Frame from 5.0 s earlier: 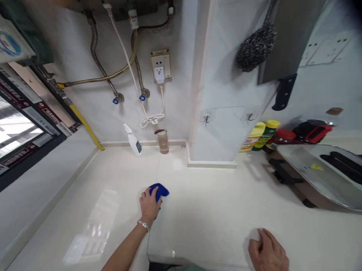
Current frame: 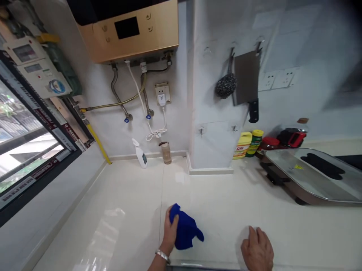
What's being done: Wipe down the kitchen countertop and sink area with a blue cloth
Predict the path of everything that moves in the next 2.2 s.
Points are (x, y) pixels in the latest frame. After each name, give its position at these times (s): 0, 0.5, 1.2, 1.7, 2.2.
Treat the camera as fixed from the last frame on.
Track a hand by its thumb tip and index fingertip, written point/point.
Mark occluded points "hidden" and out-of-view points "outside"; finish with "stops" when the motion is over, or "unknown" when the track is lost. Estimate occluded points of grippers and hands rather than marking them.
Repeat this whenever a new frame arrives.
blue cloth: (185, 228) (182, 222) (191, 223) (203, 224) (242, 224)
left hand: (178, 216)/(176, 208) (174, 209)/(178, 208) (177, 208)/(185, 211) (195, 215)/(189, 207) (228, 213)/(221, 206)
right hand: (248, 240)/(250, 228) (247, 241)/(250, 227) (215, 222)/(205, 218) (217, 221)/(210, 213) (263, 235)/(268, 222)

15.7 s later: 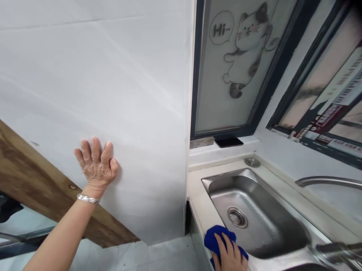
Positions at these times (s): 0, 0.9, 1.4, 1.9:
blue cloth: (222, 242) (196, 181) (207, 225) (223, 253)
right hand: (218, 246)/(215, 230) (191, 182)/(188, 177) (208, 230)/(201, 218) (220, 238)/(224, 230)

